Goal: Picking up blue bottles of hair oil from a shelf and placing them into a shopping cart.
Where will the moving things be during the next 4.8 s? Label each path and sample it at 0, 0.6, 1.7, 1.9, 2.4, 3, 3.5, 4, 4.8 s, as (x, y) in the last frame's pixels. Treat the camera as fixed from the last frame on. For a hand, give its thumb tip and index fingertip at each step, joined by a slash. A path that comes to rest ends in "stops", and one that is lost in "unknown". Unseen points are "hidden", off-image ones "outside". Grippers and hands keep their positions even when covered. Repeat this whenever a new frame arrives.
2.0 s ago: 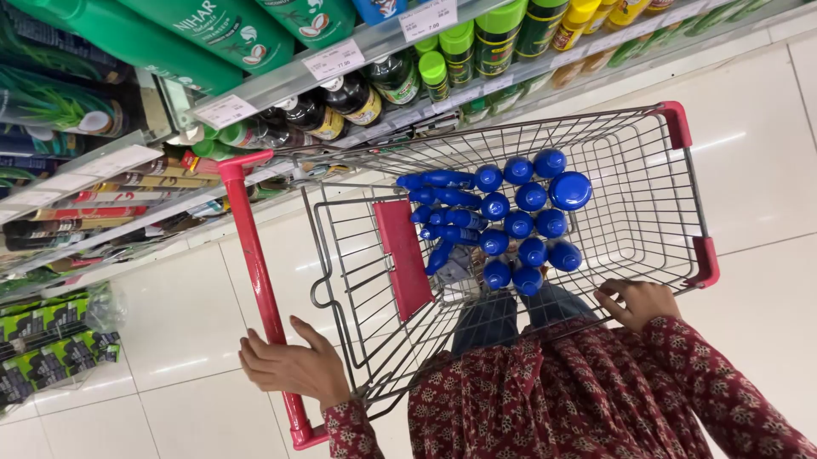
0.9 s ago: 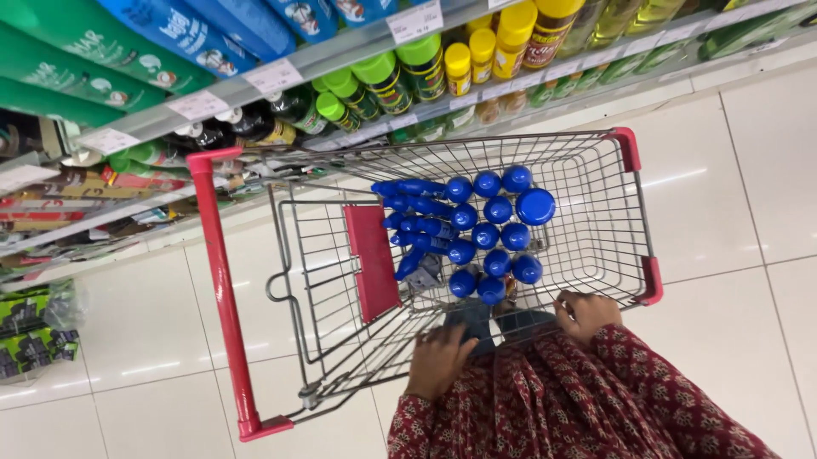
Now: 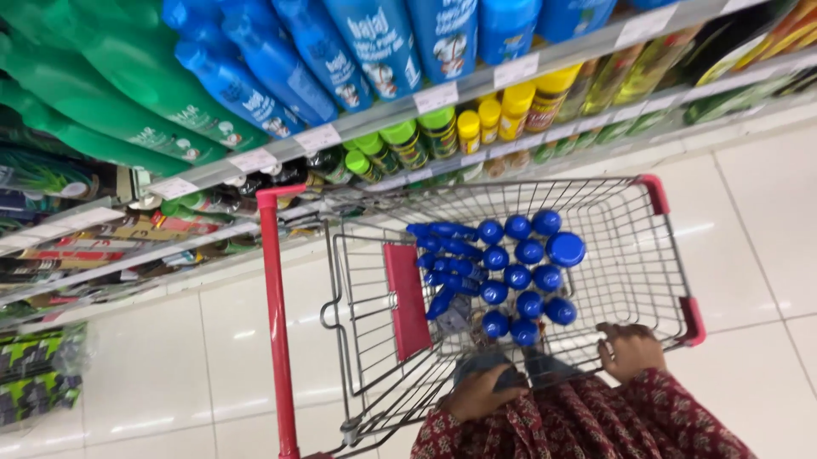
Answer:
small blue hair oil jar: hidden hidden hidden hidden (588, 219) (618, 293) (590, 294) hidden hidden
left hand: (524, 393)/(511, 368) (506, 122)/(463, 68) unknown
right hand: (600, 341)/(603, 328) (561, 129)/(562, 97) unknown

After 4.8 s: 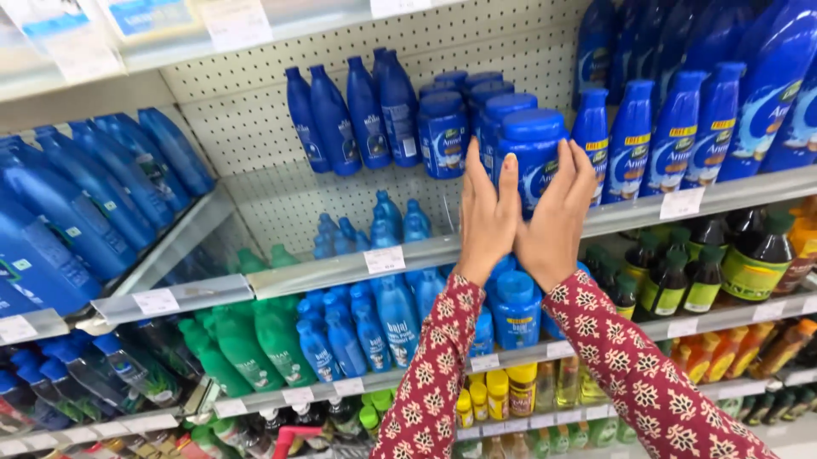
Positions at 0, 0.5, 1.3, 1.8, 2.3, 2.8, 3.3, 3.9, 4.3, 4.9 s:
large blue hair oil jar: (534, 159) (528, 161) outside outside outside stops
large blue hair oil jar: (498, 124) (498, 124) (498, 124) (498, 124) (498, 124) (498, 124) (507, 138) (485, 148) (518, 325) outside
left hand: (511, 161)/(470, 134) (533, 199)/(479, 154) outside outside outside (502, 315)/(489, 305) (476, 134)/(467, 143) (504, 157)/(458, 144) (539, 385)/(469, 314) outside
right hand: (512, 185)/(565, 142) (505, 207)/(580, 154) outside outside outside (495, 321)/(505, 309) (472, 167)/(549, 127) (484, 170)/(527, 126) (503, 379)/(575, 311) outside

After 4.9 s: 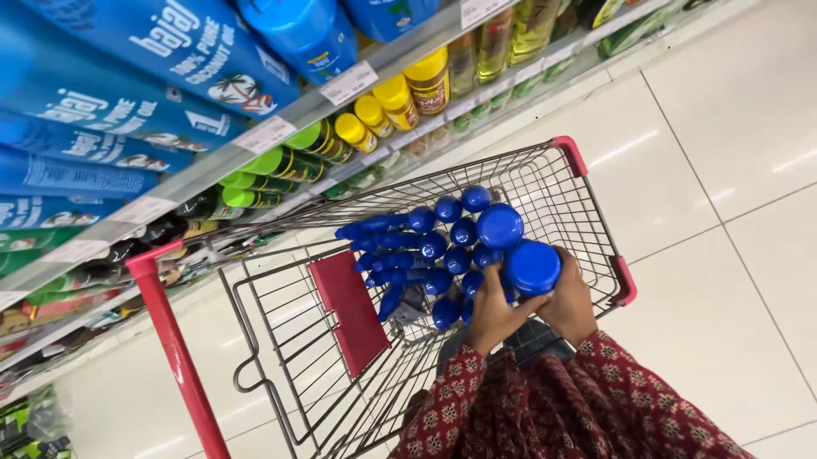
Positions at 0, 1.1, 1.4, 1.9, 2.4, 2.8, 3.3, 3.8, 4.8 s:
large blue hair oil jar: (531, 270) (543, 292) stops
slim blue hair oil bottle: hidden hidden hidden hidden hidden (582, 180) (543, 220) hidden hidden
left hand: (545, 297)/(504, 260) (533, 170)/(538, 137) unknown
right hand: (524, 298)/(558, 246) (526, 175)/(538, 129) outside unknown

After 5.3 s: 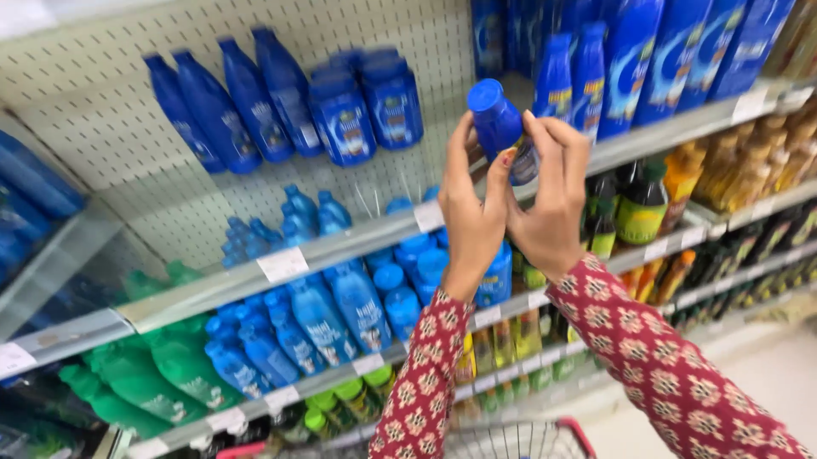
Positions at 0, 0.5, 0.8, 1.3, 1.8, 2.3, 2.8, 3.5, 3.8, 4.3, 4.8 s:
slim blue hair oil bottle: (503, 131) (544, 416) outside outside (571, 449) stops
slim blue hair oil bottle: (553, 83) hidden hidden hidden hidden (566, 92) (569, 94) outside outside outside outside
left hand: (507, 154)/(471, 113) (557, 448)/(536, 410) outside outside (555, 342)/(551, 326) (565, 126)/(530, 88) (568, 129)/(532, 82) outside/(565, 445) outside (583, 455)/(564, 415) (596, 260)/(582, 222)
right hand: (506, 165)/(535, 112) (558, 458)/(563, 409) outside outside (560, 347)/(565, 325) (561, 134)/(603, 85) (551, 139)/(591, 82) outside/(589, 451) outside outside/(575, 429) (587, 261)/(598, 228)

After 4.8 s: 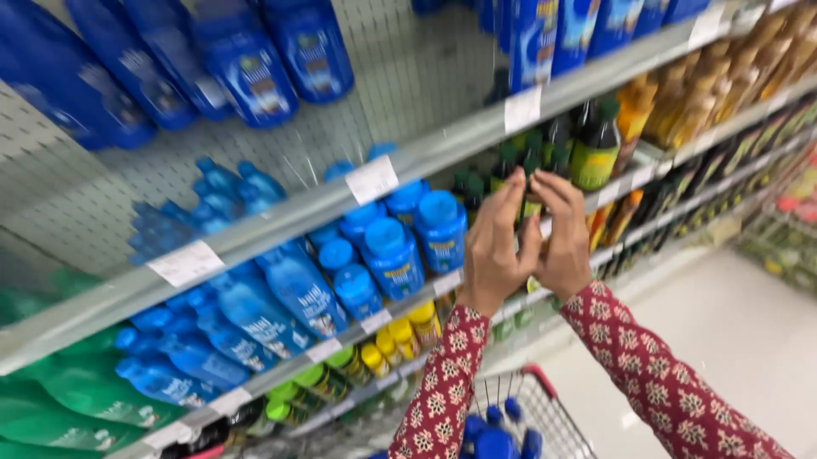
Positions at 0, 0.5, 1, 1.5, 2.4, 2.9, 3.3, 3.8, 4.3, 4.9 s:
slim blue hair oil bottle: (532, 45) outside (550, 74) (534, 382) (507, 392) stops
small blue hair oil jar: (249, 70) (249, 70) (249, 70) (249, 70) (249, 70) (249, 70) (200, 51) (234, 55) (235, 60) (278, 110)
left hand: (535, 215)/(519, 178) (554, 22)/outside (565, 124)/(512, 70) (550, 395)/(527, 366) (509, 418)/(503, 398) (393, 297)/(354, 283) (224, 85)/(178, 54) (234, 44)/(190, 59) outside/(152, 34) (154, 201)/(151, 110)
right hand: (527, 215)/(536, 181) (537, 63)/(570, 14) (532, 125)/(586, 84) (536, 406)/(548, 371) (512, 410)/(511, 381) (382, 281)/(380, 273) (240, 124)/(220, 49) (238, 109)/(259, 73) (232, 97)/(251, 46) (309, 183)/(301, 70)

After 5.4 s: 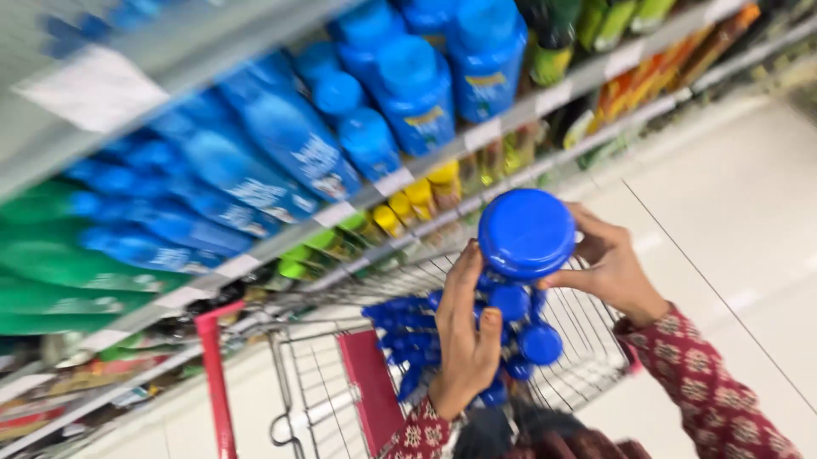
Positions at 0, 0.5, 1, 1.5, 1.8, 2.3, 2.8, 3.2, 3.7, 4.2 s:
small blue hair oil jar: (526, 238) (570, 300) (577, 312) (568, 313) (569, 313) (579, 306) (586, 317) stops
left hand: (492, 310)/(478, 248) (547, 315)/(536, 287) (581, 314)/(569, 292) (571, 319)/(566, 296) (572, 322)/(572, 298) (571, 320)/(561, 294) (526, 277)/(522, 237) (394, 121)/(323, 46) outside outside
right hand: (540, 285)/(541, 208) (580, 337)/(586, 284) (567, 342)/(585, 297) (554, 340)/(577, 300) (563, 345)/(585, 301) (570, 344)/(587, 300) (518, 279)/(521, 252) (384, 121)/(378, 101) outside outside

